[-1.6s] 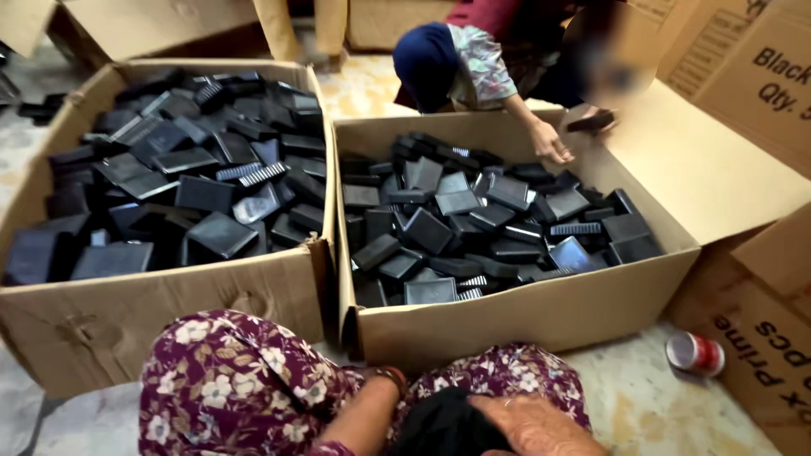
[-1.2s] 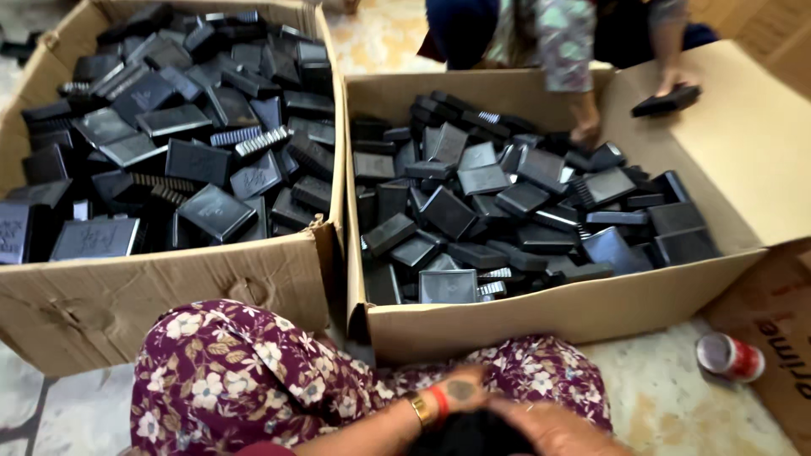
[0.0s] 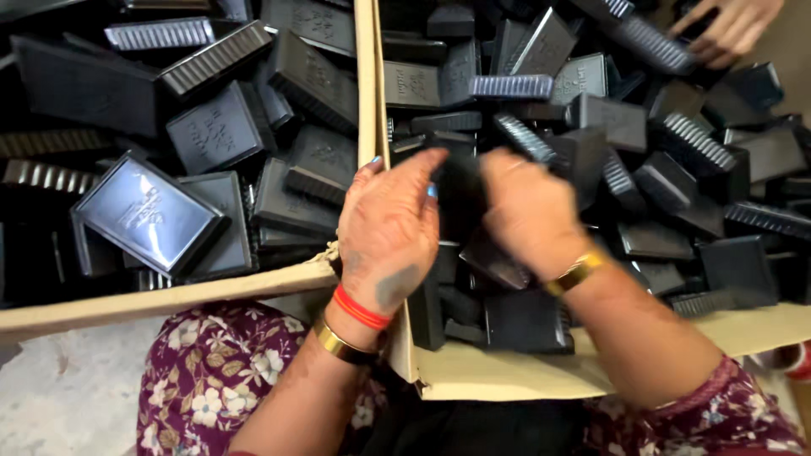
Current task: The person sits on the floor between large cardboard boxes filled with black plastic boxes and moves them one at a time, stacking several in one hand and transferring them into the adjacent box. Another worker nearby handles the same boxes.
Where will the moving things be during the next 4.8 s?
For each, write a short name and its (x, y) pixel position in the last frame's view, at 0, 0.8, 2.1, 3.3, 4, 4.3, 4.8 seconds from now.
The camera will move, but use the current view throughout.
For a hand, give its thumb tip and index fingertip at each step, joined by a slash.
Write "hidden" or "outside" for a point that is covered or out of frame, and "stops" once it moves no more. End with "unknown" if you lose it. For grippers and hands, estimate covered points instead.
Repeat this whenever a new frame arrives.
stack of black plastic boxes: (456, 190) (373, 172) (404, 173) (486, 198) (426, 156) (432, 146) (481, 150)
left hand: (427, 195)/(436, 153) (390, 200)/(392, 160) (377, 171)/(414, 148) (479, 243)/(497, 176) (433, 191)/(434, 155) (447, 175)/(439, 130) (509, 179)/(420, 96)
right hand: (498, 208)/(496, 168) (448, 251)/(449, 200) (593, 134)/(582, 116) (558, 156)/(556, 132) (438, 325)/(437, 301) (444, 316)/(427, 277) (611, 220)/(604, 206)

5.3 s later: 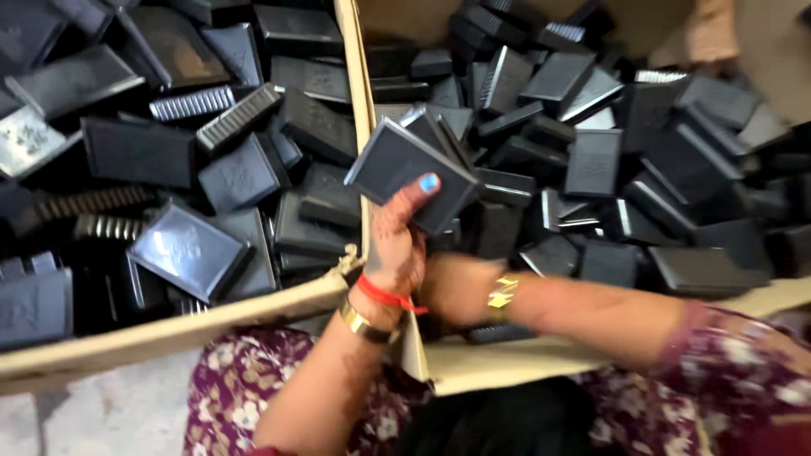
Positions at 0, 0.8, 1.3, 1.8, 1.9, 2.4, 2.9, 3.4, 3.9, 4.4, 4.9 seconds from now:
stack of black plastic boxes: (413, 171) (426, 174) (430, 182) (426, 179) (425, 177) (419, 183) (422, 181) (421, 183) (423, 181) (416, 179) (413, 186)
left hand: (434, 185)/(425, 157) (449, 199)/(425, 151) (449, 211)/(430, 171) (445, 203)/(427, 167) (443, 204)/(422, 164) (434, 207)/(416, 166) (439, 205)/(421, 165) (437, 207)/(424, 172) (441, 207)/(428, 174) (429, 203)/(417, 172) (427, 208)/(409, 173)
right hand: (440, 303)/(435, 301) (548, 213)/(557, 207) (448, 316)/(444, 297) (433, 337)/(444, 315) (430, 342)/(441, 312) (443, 337)/(422, 300) (456, 304)/(467, 288) (468, 326)/(441, 293) (475, 333)/(452, 296) (462, 335)/(473, 316) (460, 329)/(451, 286)

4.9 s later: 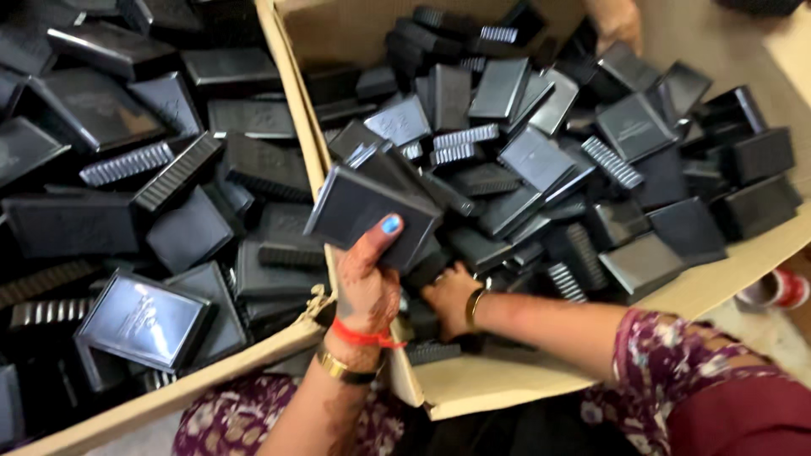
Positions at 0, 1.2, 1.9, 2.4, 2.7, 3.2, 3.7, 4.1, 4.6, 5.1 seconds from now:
stack of black plastic boxes: (375, 209) (343, 210) (346, 212) (346, 214) (350, 215) (353, 216) (386, 209) (375, 212) (391, 224) (448, 258)
black plastic box: hidden (431, 346) (435, 352) (441, 311) (421, 333) stops
left hand: (391, 228)/(369, 196) (336, 234)/(349, 233) (339, 252)/(354, 235) (347, 250)/(363, 246) (353, 244)/(364, 237) (346, 249)/(360, 243) (373, 227)/(387, 198) (393, 229)/(384, 192) (415, 245)/(373, 177) (448, 258)/(374, 170)
right hand: (448, 337)/(433, 296) (432, 364)/(414, 326) (424, 364)/(419, 326) (423, 310)/(420, 314) (406, 310)/(397, 320) (405, 351)/(418, 317) (476, 225)/(454, 200) (471, 265)/(462, 251) (451, 339)/(469, 329) (468, 236)/(448, 238)

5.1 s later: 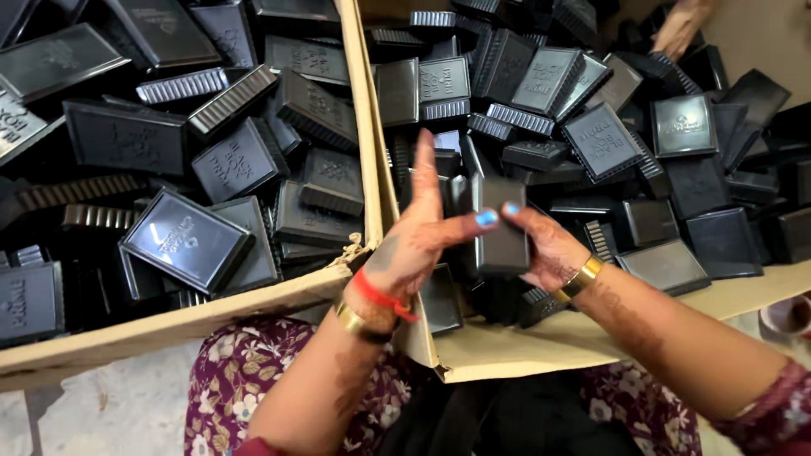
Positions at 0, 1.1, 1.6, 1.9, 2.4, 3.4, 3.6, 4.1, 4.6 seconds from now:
stack of black plastic boxes: (488, 225) (492, 280) (493, 294) (493, 294) (462, 311) (462, 329) (475, 325) (458, 326) (465, 328)
black plastic box: hidden hidden (474, 264) (433, 319) hidden hidden hidden hidden hidden
left hand: (489, 225)/(422, 129) (418, 290)/(434, 271) (410, 265)/(432, 220) (449, 274)/(445, 220) (424, 322)/(430, 265) (441, 326)/(451, 268) (439, 338)/(454, 272) (412, 354)/(427, 284) (434, 355)/(439, 297)
right hand: (502, 213)/(479, 214) (433, 278)/(422, 258) (498, 265)/(468, 224) (446, 332)/(436, 279) (434, 237)/(431, 228) (469, 351)/(446, 324) (467, 372)/(433, 339) (405, 333)/(388, 282) (451, 308)/(419, 285)

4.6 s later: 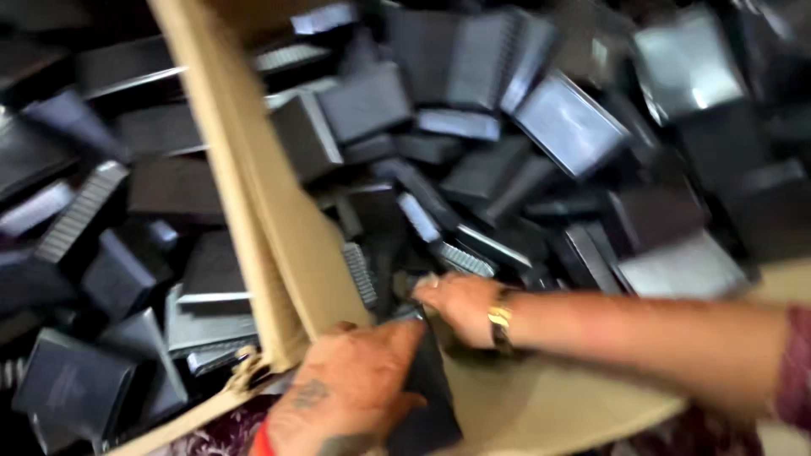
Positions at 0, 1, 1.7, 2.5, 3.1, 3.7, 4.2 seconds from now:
stack of ribbed black plastic boxes: hidden hidden (591, 78) (249, 268) (247, 269) (237, 283) (236, 300)
black plastic box: hidden hidden hidden hidden hidden (341, 178) (285, 220)
left hand: (412, 406)/(411, 336) (451, 307)/(446, 282) (454, 302)/(430, 211) (174, 293)/(219, 239) (169, 293)/(212, 235) (147, 323)/(210, 228) (133, 363)/(193, 251)
right hand: (450, 322)/(413, 301) (405, 239)/(401, 232) (576, 124)/(614, 55) (409, 277)/(408, 256) (427, 265)/(422, 227) (346, 217)/(352, 142) (419, 232)/(400, 203)

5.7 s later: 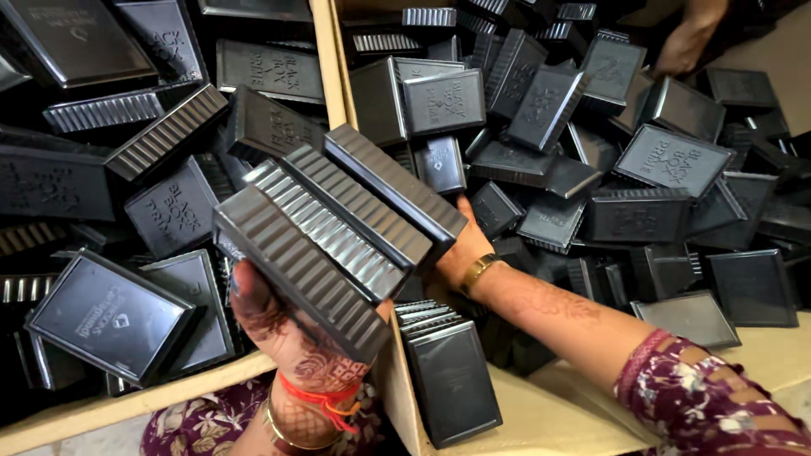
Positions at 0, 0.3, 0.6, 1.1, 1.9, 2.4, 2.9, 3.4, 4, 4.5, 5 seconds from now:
stack of ribbed black plastic boxes: (336, 234) (336, 236) (341, 231) (345, 222) (349, 239) (345, 230) (335, 235) (381, 243) (299, 249) (302, 248) (340, 246)
embossed black plastic box: hidden hidden hidden hidden hidden hidden hidden hidden (433, 239) (410, 266) (413, 272)
left hand: (236, 271)/(291, 204) (235, 270)/(290, 202) (243, 266)/(298, 204) (254, 255)/(305, 191) (251, 273)/(306, 216) (246, 264)/(304, 217) (233, 271)/(292, 207) (307, 235)/(366, 185) (244, 242)/(300, 157) (245, 240)/(307, 161) (327, 249)/(321, 187)
right hand: (421, 257)/(405, 225) (429, 246)/(410, 211) (427, 235)/(414, 207) (566, 174)/(653, 67) (447, 243)/(446, 233) (395, 255)/(386, 228) (412, 254)/(397, 233) (442, 295)/(444, 145) (463, 230)/(443, 215) (423, 279)/(417, 264) (453, 263)/(466, 252)

